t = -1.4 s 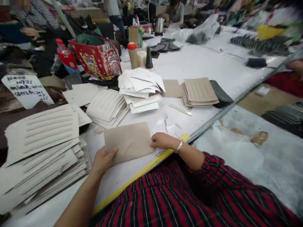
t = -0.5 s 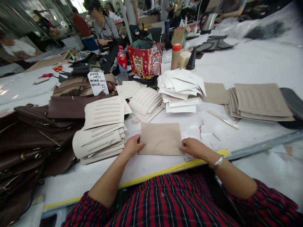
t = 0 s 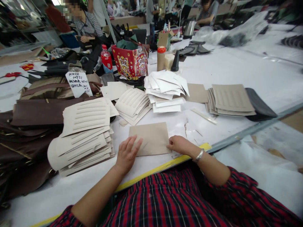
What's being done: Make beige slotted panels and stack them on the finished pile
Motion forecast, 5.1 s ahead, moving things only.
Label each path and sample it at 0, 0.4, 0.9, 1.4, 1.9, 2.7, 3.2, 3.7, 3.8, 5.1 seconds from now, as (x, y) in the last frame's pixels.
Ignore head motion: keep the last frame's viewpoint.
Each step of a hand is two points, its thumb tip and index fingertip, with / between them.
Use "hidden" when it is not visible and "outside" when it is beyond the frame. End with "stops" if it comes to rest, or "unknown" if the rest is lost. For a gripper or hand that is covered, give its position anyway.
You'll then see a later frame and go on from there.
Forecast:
left hand: (136, 149)/(142, 140) (146, 161)/(153, 156) (166, 160)/(169, 153) (170, 157)/(171, 153) (169, 148)/(169, 146) (168, 148)/(167, 146) (169, 149)/(168, 144) (168, 149)/(167, 146) (168, 149)/(167, 147) (144, 164)/(150, 157)
right hand: (169, 146)/(172, 148) (170, 146)/(171, 147) (170, 146)/(171, 146) (168, 138)/(169, 138) (168, 128)/(167, 129) (167, 132)/(168, 131) (168, 135)/(163, 130) (169, 129)/(166, 127) (169, 129)/(166, 126) (169, 158)/(161, 153)

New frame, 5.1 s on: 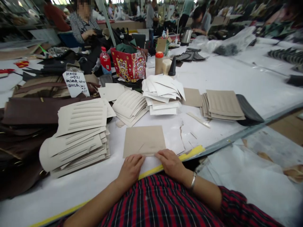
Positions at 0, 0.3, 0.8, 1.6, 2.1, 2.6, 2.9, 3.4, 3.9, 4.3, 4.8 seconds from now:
left hand: (139, 165)/(145, 158) (139, 163)/(145, 155) (141, 156)/(145, 151) (141, 147)/(137, 144) (139, 142)/(135, 138) (133, 134)/(134, 133) (142, 135)/(144, 129) (137, 136)/(135, 129) (134, 135)/(135, 129) (134, 176)/(136, 163) (143, 142)/(139, 131)
right hand: (163, 159)/(156, 154) (156, 161)/(149, 154) (153, 152)/(148, 149) (152, 145)/(154, 142) (152, 139)/(152, 137) (149, 134)/(151, 131) (145, 133)/(143, 130) (159, 129)/(156, 126) (158, 149)/(154, 141) (151, 145)/(149, 135) (197, 118)/(195, 115)

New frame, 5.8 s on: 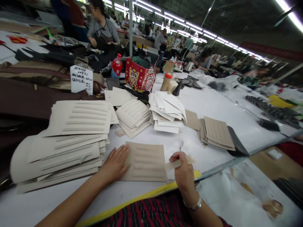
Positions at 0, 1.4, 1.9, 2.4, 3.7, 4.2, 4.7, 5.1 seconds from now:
beige ribbed panel: (143, 161) (142, 155) (138, 159) (138, 160) (137, 162) (136, 163) stops
flat ivory creasing tool: (179, 163) (200, 173) (149, 136) (147, 141) (143, 149) (145, 170) (142, 159) (136, 154)
left hand: (130, 162)/(132, 149) (166, 180)/(171, 166) (146, 180)/(149, 164) (146, 183)/(145, 163) (131, 191)/(130, 156) (132, 189)/(127, 154) (131, 189)/(126, 154) (132, 189)/(129, 158)
right hand: (178, 155)/(171, 161) (192, 168)/(190, 165) (144, 137)/(144, 139) (143, 145)/(142, 147) (138, 150)/(138, 153) (136, 162)/(138, 168) (136, 160)/(136, 165) (132, 152)/(131, 154)

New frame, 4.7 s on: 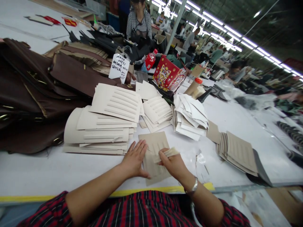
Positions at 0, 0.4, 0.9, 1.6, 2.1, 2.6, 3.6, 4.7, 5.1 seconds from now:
flat ivory creasing tool: (167, 154) (162, 149) (160, 147) (160, 148) (152, 142) (152, 142) (151, 144) (150, 144) (160, 138)
left hand: (149, 179)/(147, 146) (151, 179)/(150, 151) (150, 179)/(150, 150) (151, 179)/(150, 154) (151, 178)/(150, 155) (151, 177)/(150, 155) (151, 178)/(150, 155) (150, 179)/(149, 154) (151, 179)/(147, 149)
right hand: (161, 154)/(159, 158) (158, 145)/(155, 147) (154, 145)/(154, 150) (154, 150)/(156, 154) (152, 149)/(156, 152) (150, 151)/(155, 152) (152, 151)/(155, 154) (151, 149)/(153, 153) (157, 134)/(156, 141)

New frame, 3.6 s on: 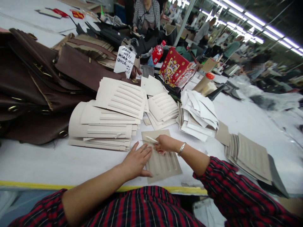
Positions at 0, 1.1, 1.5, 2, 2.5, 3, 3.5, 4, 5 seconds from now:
flat ivory creasing tool: (155, 141) (153, 141) (165, 136) (162, 147) (161, 138) (162, 142) (159, 139) (159, 139) (202, 188)
left hand: (153, 176)/(153, 152) (152, 177)/(152, 151) (153, 177)/(150, 146) (152, 176)/(150, 146) (153, 176)/(150, 145) (153, 176)/(150, 146) (142, 156)/(146, 142) (144, 157)/(147, 142) (157, 154)/(161, 143)
right hand: (156, 148)/(158, 152) (154, 147)/(157, 150) (161, 132)/(160, 139) (157, 143)/(158, 146) (156, 139)/(156, 142) (155, 141)/(156, 145) (154, 139)/(153, 141) (154, 139)/(155, 143) (194, 170)/(190, 170)

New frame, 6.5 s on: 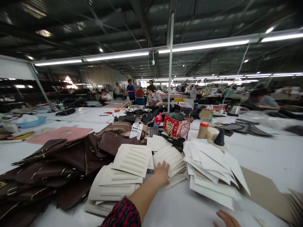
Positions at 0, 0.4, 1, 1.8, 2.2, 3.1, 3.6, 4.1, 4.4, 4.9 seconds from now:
cream slotted panel: (133, 160) (133, 160) (133, 161) outside stops
white adhesive-backed sheet: hidden hidden hidden (209, 157) (215, 158) outside outside outside outside outside
left hand: (171, 186)/(169, 166) (166, 184)/(168, 164) (143, 184)/(144, 173) outside unknown

